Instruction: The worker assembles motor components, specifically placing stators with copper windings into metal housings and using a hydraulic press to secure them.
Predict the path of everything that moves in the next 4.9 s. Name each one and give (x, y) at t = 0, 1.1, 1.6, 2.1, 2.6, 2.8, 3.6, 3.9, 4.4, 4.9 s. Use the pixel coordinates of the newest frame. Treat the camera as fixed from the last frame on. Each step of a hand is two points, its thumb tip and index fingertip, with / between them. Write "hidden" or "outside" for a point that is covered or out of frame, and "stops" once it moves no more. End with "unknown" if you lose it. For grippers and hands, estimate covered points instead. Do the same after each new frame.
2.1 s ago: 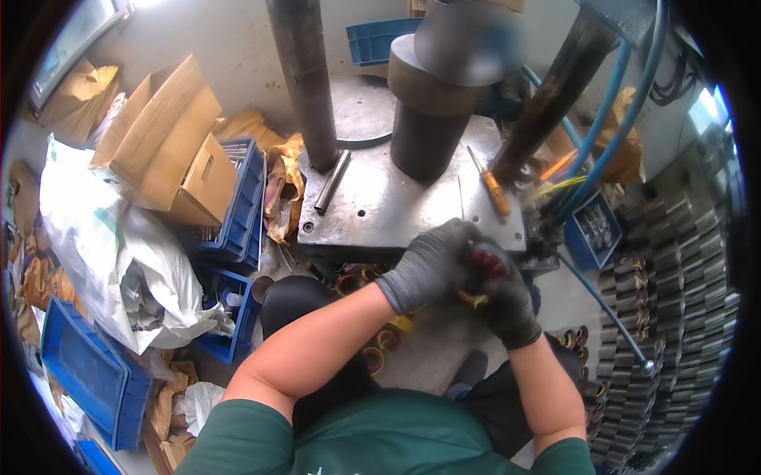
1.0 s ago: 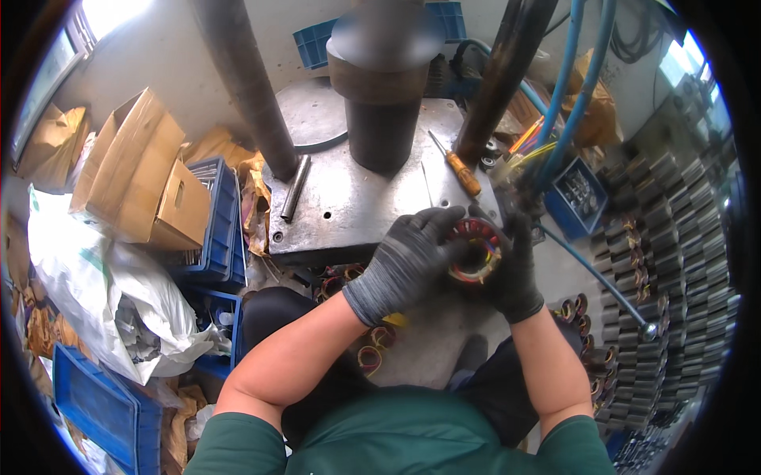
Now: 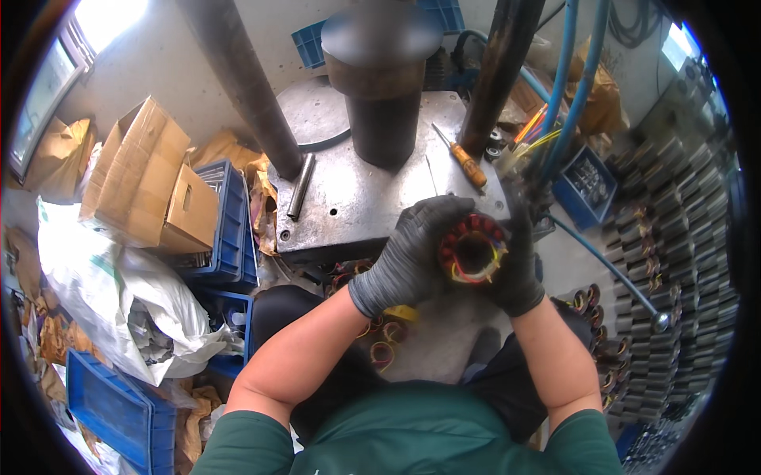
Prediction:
stator with red copper windings: (473, 248) (433, 224) (457, 227) (464, 232) (426, 154) (418, 85) outside outside stops
left hand: (468, 269)/(469, 204) (447, 263)/(411, 176) (460, 264)/(432, 189) (464, 268)/(437, 197) (357, 147)/(425, 153) (343, 83)/(405, 80) outside outside outside (374, 6)/outside
right hand: (483, 250)/(484, 195) (460, 249)/(460, 230) (435, 283)/(478, 186) (435, 268)/(477, 192) (487, 220)/(478, 203) (469, 252)/(465, 245) (435, 288)/(428, 276) (434, 300)/(425, 288) (439, 269)/(431, 248) (451, 280)/(454, 256)

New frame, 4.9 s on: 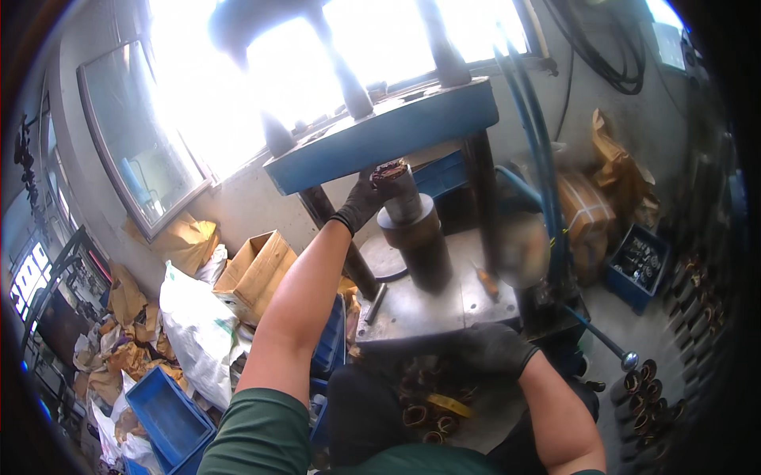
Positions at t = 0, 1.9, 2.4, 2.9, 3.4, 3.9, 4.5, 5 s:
shiny steel motor housing: hidden (341, 388) (316, 308) (342, 218) (342, 181) (364, 159) (381, 144) (393, 147)
blue press lever with steel ball knob: (598, 332) hidden (602, 263) (596, 273) hidden hidden (593, 284) (603, 298)
left hand: (402, 187)/(391, 161) (312, 392)/(328, 385) (299, 317)/(323, 298) (344, 227)/(349, 219) (352, 180)/(336, 175) (369, 154)/(360, 152) (390, 143)/(371, 136) (406, 151)/(382, 137)
right hand: (459, 359)/(468, 345) (648, 238)/(657, 230) (635, 205)/(643, 198) (619, 217)/(644, 205) (616, 220)/(638, 204) (617, 223)/(618, 226) (624, 227)/(629, 192) (623, 254)/(621, 244)

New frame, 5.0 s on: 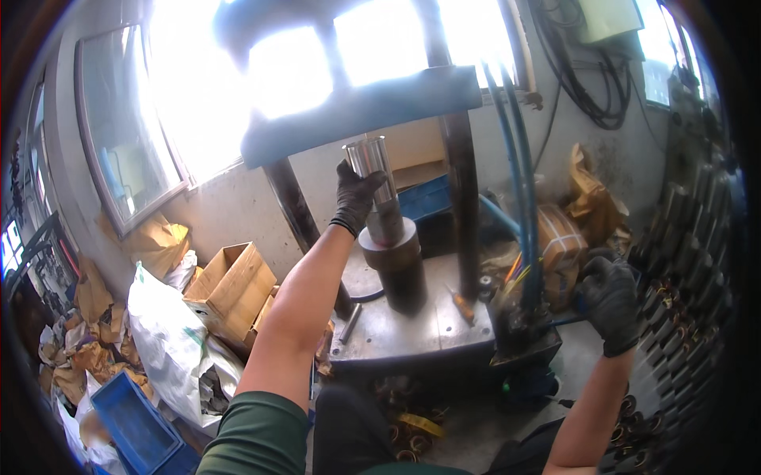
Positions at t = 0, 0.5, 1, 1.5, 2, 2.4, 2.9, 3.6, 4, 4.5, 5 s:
shiny steel motor housing: (371, 170) (365, 173) (373, 173) (370, 173) (378, 175) (380, 173) (380, 172) (376, 186) (376, 192) (379, 198) (379, 201)
blue press lever with steel ball knob: (571, 318) (559, 354) (553, 366) (552, 368) (547, 361) (531, 314) (549, 368) (554, 368) (552, 367) (556, 365) (557, 360)
left hand: (384, 175)/(360, 160) (386, 208)/(367, 198) (393, 210)/(370, 197) (389, 201)/(375, 194) (395, 208)/(376, 199) (394, 206)/(369, 188) (403, 209)/(368, 185) (387, 203)/(373, 197) (389, 204)/(371, 197) (393, 210)/(373, 200) (392, 210)/(373, 204)
right hand: (592, 278)/(590, 269) (569, 404)/(576, 387) (564, 417)/(575, 417) (566, 413)/(575, 414) (571, 405)/(575, 401) (585, 249)/(582, 243) (561, 428)/(568, 424) (564, 417)/(575, 417) (565, 416)/(575, 416) (571, 416)/(577, 411) (579, 418)/(578, 407)

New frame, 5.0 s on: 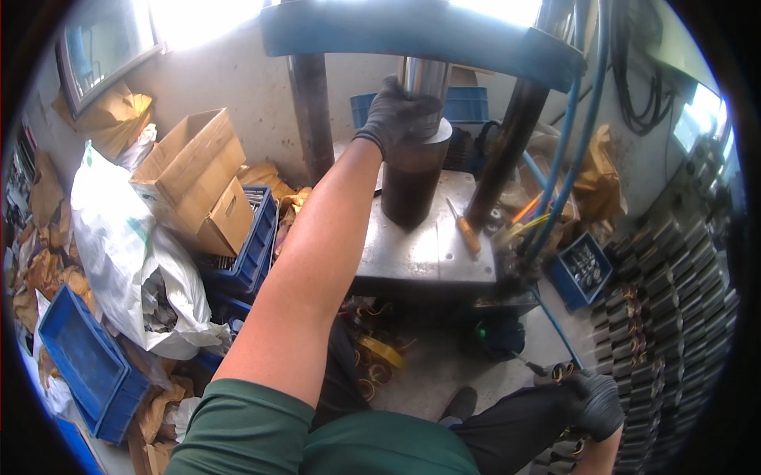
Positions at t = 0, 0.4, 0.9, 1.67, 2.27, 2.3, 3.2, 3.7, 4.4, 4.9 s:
shiny steel motor housing: (424, 88) (428, 91) (427, 91) (431, 92) (435, 106) (436, 112) (394, 231) (391, 239) (394, 240) (451, 315)
dull steel guide sleeve: hidden hidden hidden hidden hidden hidden (402, 248) (426, 270) (429, 104) (426, 105)
blue press lever with steel ball knob: (560, 332) (564, 338) (564, 336) (588, 299) (583, 289) (583, 326) stops
left hand: (441, 103)/(413, 90) (444, 105)/(415, 93) (443, 107)/(414, 93) (443, 104)/(404, 83) (450, 141)/(407, 97) (449, 151)/(405, 101) (363, 186)/(332, 185) (386, 209)/(374, 193) (376, 193)/(371, 192) (451, 294)/(462, 283)
right hand: (565, 400)/(566, 389) (567, 408)/(567, 396) (572, 397)/(570, 388) (628, 273)/(629, 269) (623, 269)/(635, 245) (620, 283)/(630, 259) (400, 263)/(420, 225) (429, 292)/(451, 250) (420, 127)/(448, 103) (453, 288)/(443, 283)

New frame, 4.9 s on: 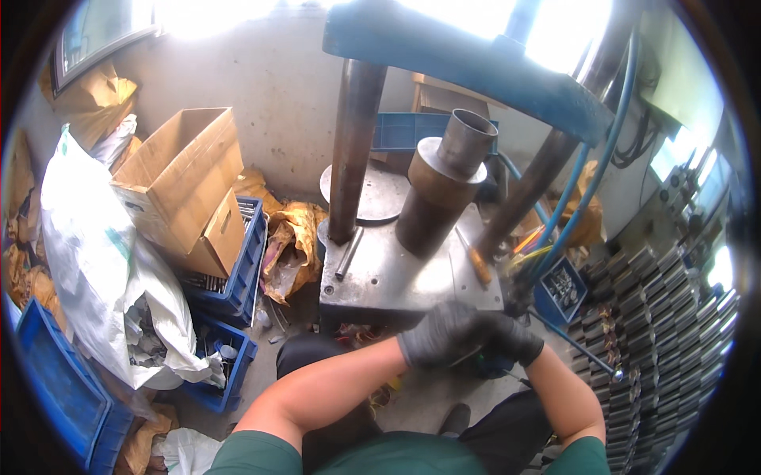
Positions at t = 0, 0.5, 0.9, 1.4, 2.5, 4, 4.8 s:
shiny steel motor housing: (476, 346) (518, 361) (531, 381) (555, 398) (537, 445) hidden hidden
yellow strip tag: (394, 382) (394, 382) (394, 382) (394, 382) (394, 382) (415, 351) (376, 332)
left hand: (478, 327)/(492, 318) (416, 278)/(405, 245) (426, 341)/(443, 313) (412, 289)/(414, 277) (415, 314)/(432, 294) (406, 364)/(400, 356) (365, 350)/(360, 330)
right hand: (475, 320)/(462, 315) (526, 369)/(517, 362) (537, 394)/(544, 382) (553, 415)/(552, 415) (529, 447)/(533, 442) (570, 442)/(574, 434) (476, 405)/(473, 394)

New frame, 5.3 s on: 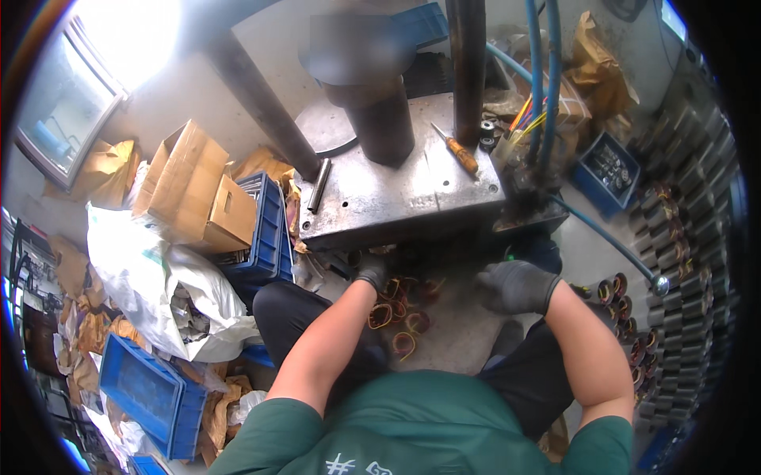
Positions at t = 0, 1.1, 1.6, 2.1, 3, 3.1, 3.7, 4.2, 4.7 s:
yellow strip tag: hidden (461, 273) (478, 267) (455, 280) (418, 243) (418, 243) hidden hidden hidden
stator with red windings and colored leads: hidden (470, 287) (518, 273) (500, 284) (513, 247) (508, 236) (457, 193) (456, 198) (451, 207)
left hand: (394, 258)/(390, 250) (465, 283)/(463, 268) (454, 262)/(445, 256) (425, 266)/(424, 256) (464, 275)/(469, 251) (483, 264)/(477, 226) (469, 219)/(446, 163) (455, 208)/(445, 170) (448, 213)/(442, 188)
right hand: (485, 303)/(482, 283) (471, 277)/(471, 255) (509, 262)/(512, 241) (508, 274)/(502, 255) (523, 227)/(518, 209) (524, 220)/(519, 203) (491, 166)/(460, 158) (464, 205)/(459, 177) (431, 240)/(443, 184)

